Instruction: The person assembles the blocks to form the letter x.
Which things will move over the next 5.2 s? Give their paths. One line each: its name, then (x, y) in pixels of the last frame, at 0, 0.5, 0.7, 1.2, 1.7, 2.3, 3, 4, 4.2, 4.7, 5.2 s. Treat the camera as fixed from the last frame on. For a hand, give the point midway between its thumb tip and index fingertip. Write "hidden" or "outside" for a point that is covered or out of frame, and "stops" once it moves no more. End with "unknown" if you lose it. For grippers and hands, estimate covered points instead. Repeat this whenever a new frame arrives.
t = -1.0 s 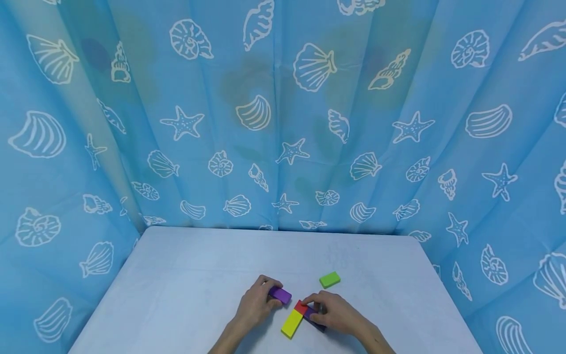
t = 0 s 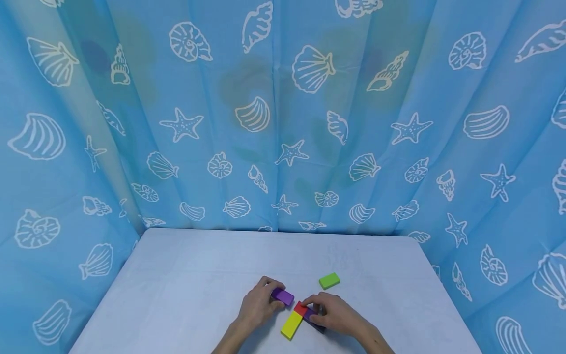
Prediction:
left hand: (289, 291) (291, 292) (291, 292) (293, 293) (294, 294) (294, 294) (294, 294) (296, 301) stops

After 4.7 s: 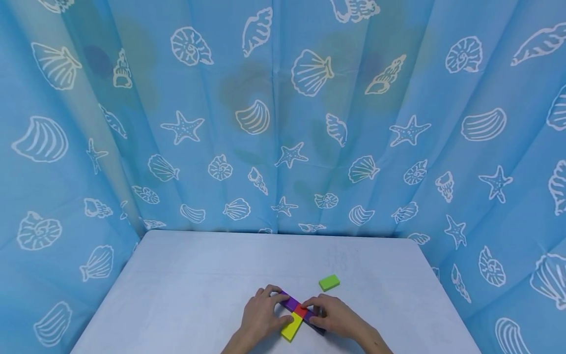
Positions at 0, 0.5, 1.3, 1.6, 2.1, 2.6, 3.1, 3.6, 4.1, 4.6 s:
right hand: (307, 308) (307, 309) (321, 285) (327, 280) (330, 276) stops

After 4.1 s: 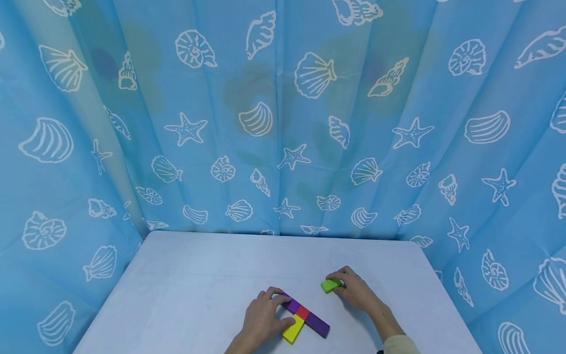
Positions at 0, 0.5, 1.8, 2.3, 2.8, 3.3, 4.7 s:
green rectangular block: (332, 284) (332, 284) (327, 280) (323, 282) (319, 285) (315, 290) (311, 300)
right hand: (332, 279) (332, 278) (328, 277) (324, 279) (320, 281) (317, 285) (313, 295)

